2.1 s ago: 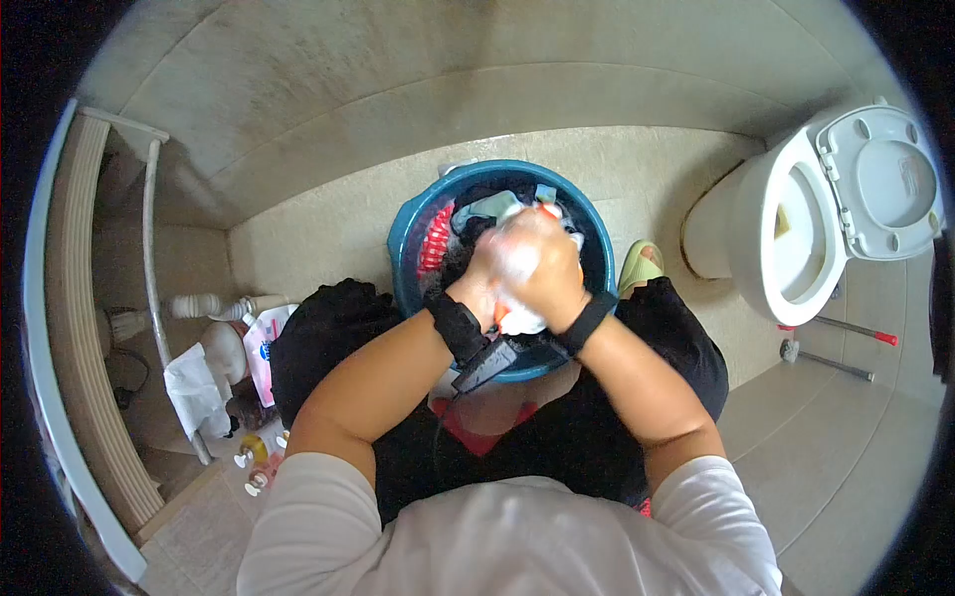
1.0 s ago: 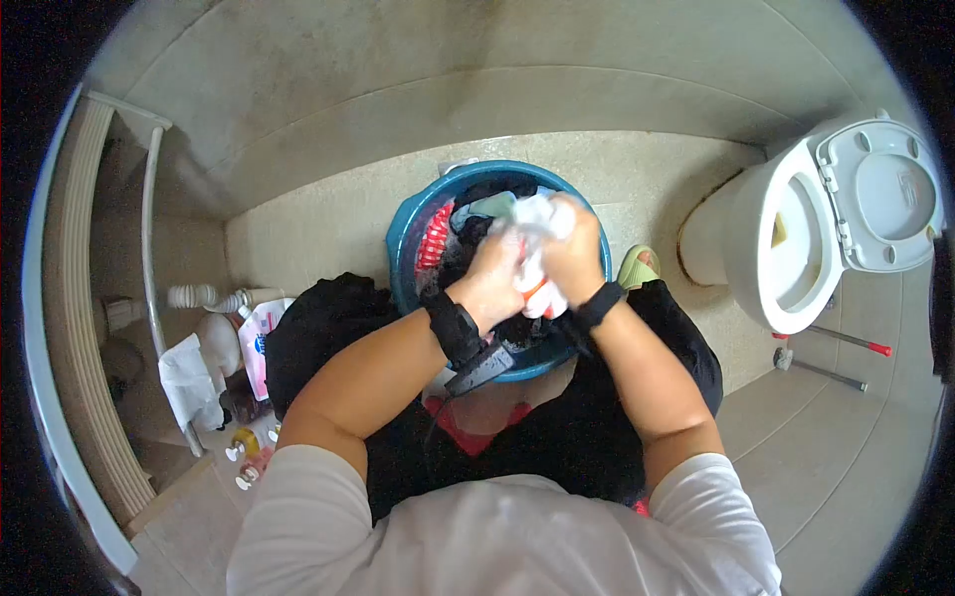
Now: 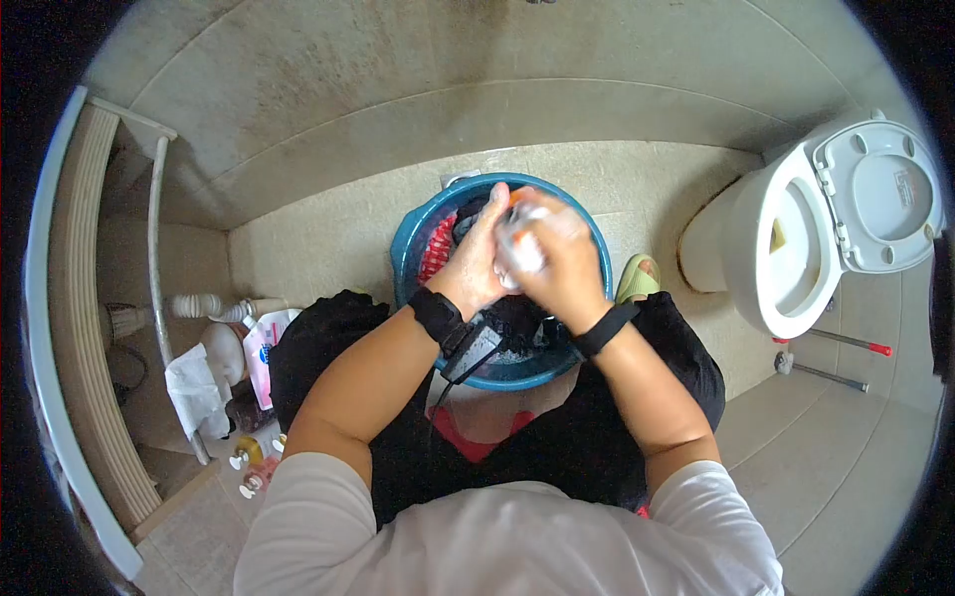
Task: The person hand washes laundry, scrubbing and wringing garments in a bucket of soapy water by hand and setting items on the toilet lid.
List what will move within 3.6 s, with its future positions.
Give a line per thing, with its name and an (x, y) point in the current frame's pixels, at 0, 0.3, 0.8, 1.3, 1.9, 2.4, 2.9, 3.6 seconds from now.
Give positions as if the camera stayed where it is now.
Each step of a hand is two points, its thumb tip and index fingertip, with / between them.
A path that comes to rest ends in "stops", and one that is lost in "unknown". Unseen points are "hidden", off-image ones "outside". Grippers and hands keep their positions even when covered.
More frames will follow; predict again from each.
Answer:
white garment with orange trim: (521, 241) (537, 267) (547, 225) (535, 267) (537, 250) (506, 283) (516, 245) (531, 283)
left hand: (497, 187)/(535, 195) (530, 233)/(543, 232) (532, 222)/(540, 214) (538, 229)/(541, 235) (513, 202)/(527, 202) (518, 222)/(525, 235) (504, 211)/(518, 207) (540, 256)/(546, 254)
right hand: (517, 251)/(520, 228) (533, 214)/(532, 218) (573, 206)/(571, 179) (545, 220)/(547, 229) (559, 233)/(546, 208) (492, 302)/(496, 281) (540, 271)/(533, 212) (526, 235)/(532, 231)

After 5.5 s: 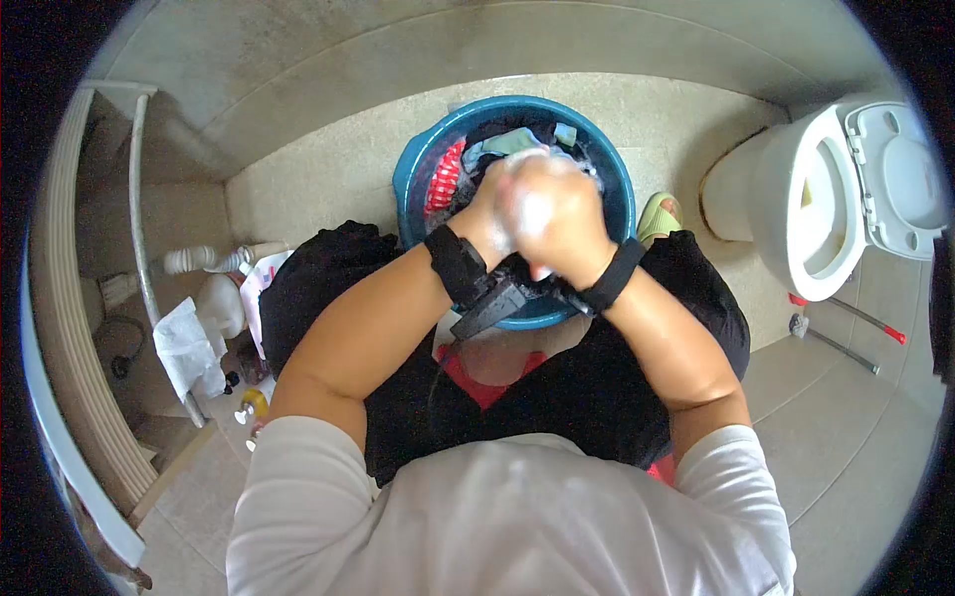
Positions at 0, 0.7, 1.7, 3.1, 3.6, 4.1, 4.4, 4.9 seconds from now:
white garment with orange trim: (525, 209) (546, 215) (547, 197) (518, 217) (514, 199) (492, 180) (488, 181) (549, 180)
left hand: (539, 142)/(561, 165) (556, 162)/(568, 179) (484, 163)/(477, 151) (286, 71)/(274, 60) (480, 193)/(468, 165) (496, 209)/(497, 177) (497, 201)/(493, 195) (545, 171)/(552, 163)
right hand: (504, 185)/(522, 187) (543, 142)/(549, 156) (655, 173)/(659, 172) (766, 245)/(770, 201) (586, 210)/(594, 178) (509, 211)/(513, 178) (510, 202)/(514, 177) (598, 168)/(584, 164)

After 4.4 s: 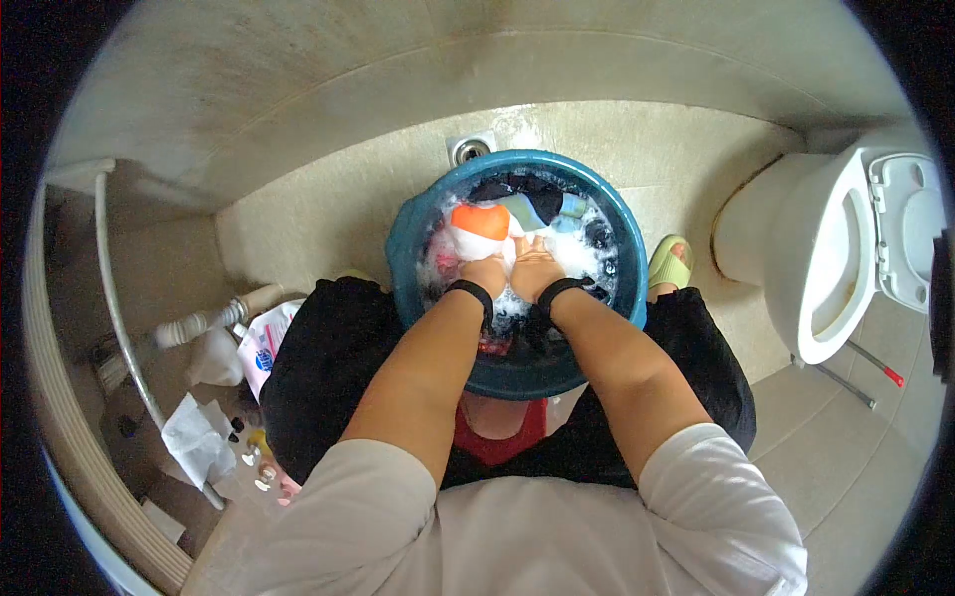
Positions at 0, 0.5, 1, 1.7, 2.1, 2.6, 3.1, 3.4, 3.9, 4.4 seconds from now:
white garment with orange trim: (489, 237) (559, 290) (500, 246) (504, 251) (536, 297) (509, 270) (512, 281) (542, 322) (564, 334) (543, 325)
left hand: (499, 261)/(495, 251) (555, 290)/(564, 274) (497, 281)/(494, 238) (491, 248)/(491, 238) (515, 288)/(505, 280) (490, 285)/(488, 276) (479, 288)/(476, 284) (522, 303)/(530, 309) (542, 303)/(562, 307) (552, 262)/(575, 275)
right hand: (513, 261)/(518, 230) (615, 274)/(599, 263) (519, 285)/(526, 244) (536, 257)/(538, 252) (577, 300)/(574, 293) (530, 332)/(530, 302) (553, 310)/(544, 302) (567, 351)/(585, 325) (565, 330)/(584, 302) (535, 300)/(543, 300)

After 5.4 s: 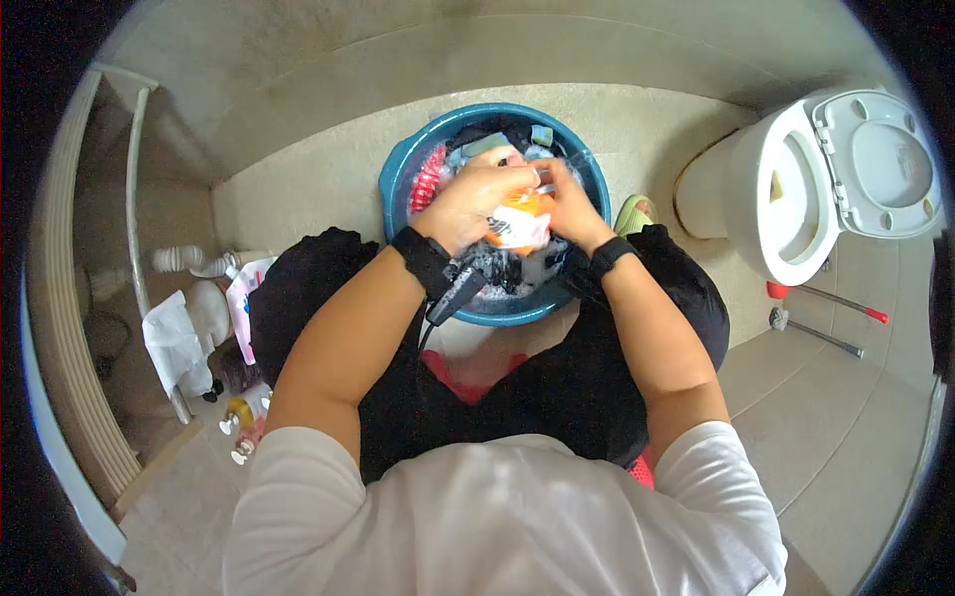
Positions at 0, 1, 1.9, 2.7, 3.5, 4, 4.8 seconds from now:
white garment with orange trim: (518, 218) (522, 212) (494, 225) (532, 187) (542, 192) (523, 184) (540, 216)
left hand: (539, 177)/(533, 170) (515, 162)/(532, 165) (505, 165)/(526, 180) (509, 161)/(494, 161) (511, 153)/(544, 159) (503, 139)/(524, 141) (553, 218)/(547, 202)
right hand: (519, 196)/(530, 159) (523, 156)/(521, 156) (478, 200)/(489, 181) (546, 216)/(545, 196) (570, 141)/(540, 146) (522, 158)/(523, 153) (517, 184)/(508, 187)

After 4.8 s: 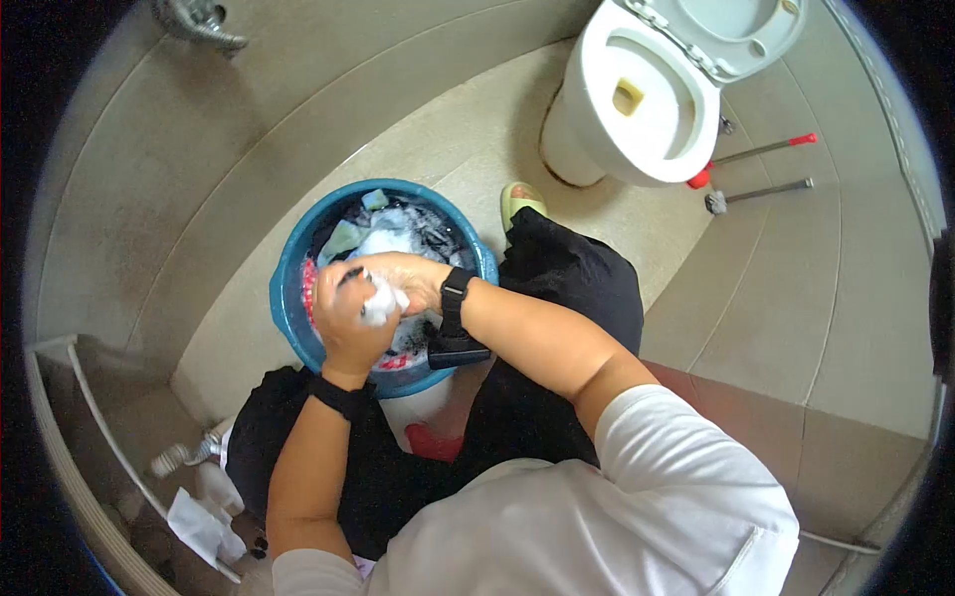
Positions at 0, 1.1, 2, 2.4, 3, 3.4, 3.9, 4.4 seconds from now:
white garment with orange trim: (376, 297) (339, 319) (393, 304) (386, 308) (400, 332) (376, 309) (396, 299) (414, 317)
left hand: (388, 291)/(368, 286) (323, 289)/(317, 276) (397, 337)/(367, 278) (388, 341)/(337, 285) (390, 344)/(367, 301) (360, 319)/(324, 283) (383, 311)/(340, 283) (399, 357)/(336, 277)
right hand: (344, 282)/(339, 288) (334, 322)/(332, 308) (415, 338)/(388, 292) (415, 323)/(385, 286) (417, 333)/(397, 300) (405, 323)/(394, 277) (409, 336)/(402, 264) (410, 319)/(393, 285)

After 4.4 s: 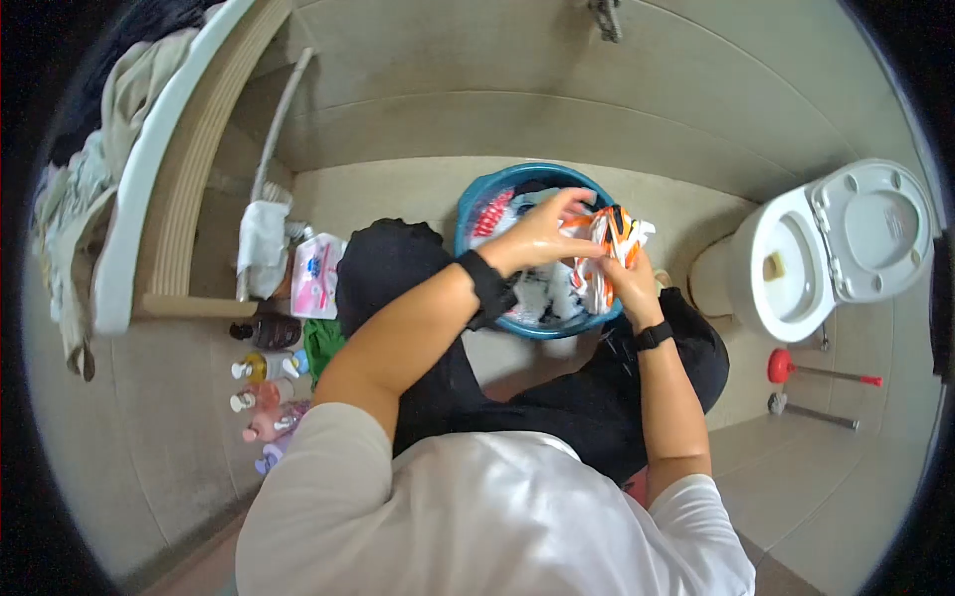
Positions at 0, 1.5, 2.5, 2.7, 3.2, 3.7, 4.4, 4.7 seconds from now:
white garment with orange trim: (609, 250) (572, 226) (897, 161) (916, 177) (879, 125) (866, 157) (861, 222) (855, 234)
white toilet lid with seat: (871, 229) (871, 229) (871, 229) (872, 230) (861, 240) (799, 270) stops
left hand: (600, 252)/(588, 193) (568, 237)/(573, 222) (895, 184)/(887, 187) (915, 199)/(906, 201) (870, 137)/(853, 130) (855, 168)/(838, 165) (847, 210)/(830, 236) (839, 205)/(817, 223)
right hand: (599, 254)/(603, 230) (819, 238)/(812, 232) (915, 188)/(914, 187) unknown

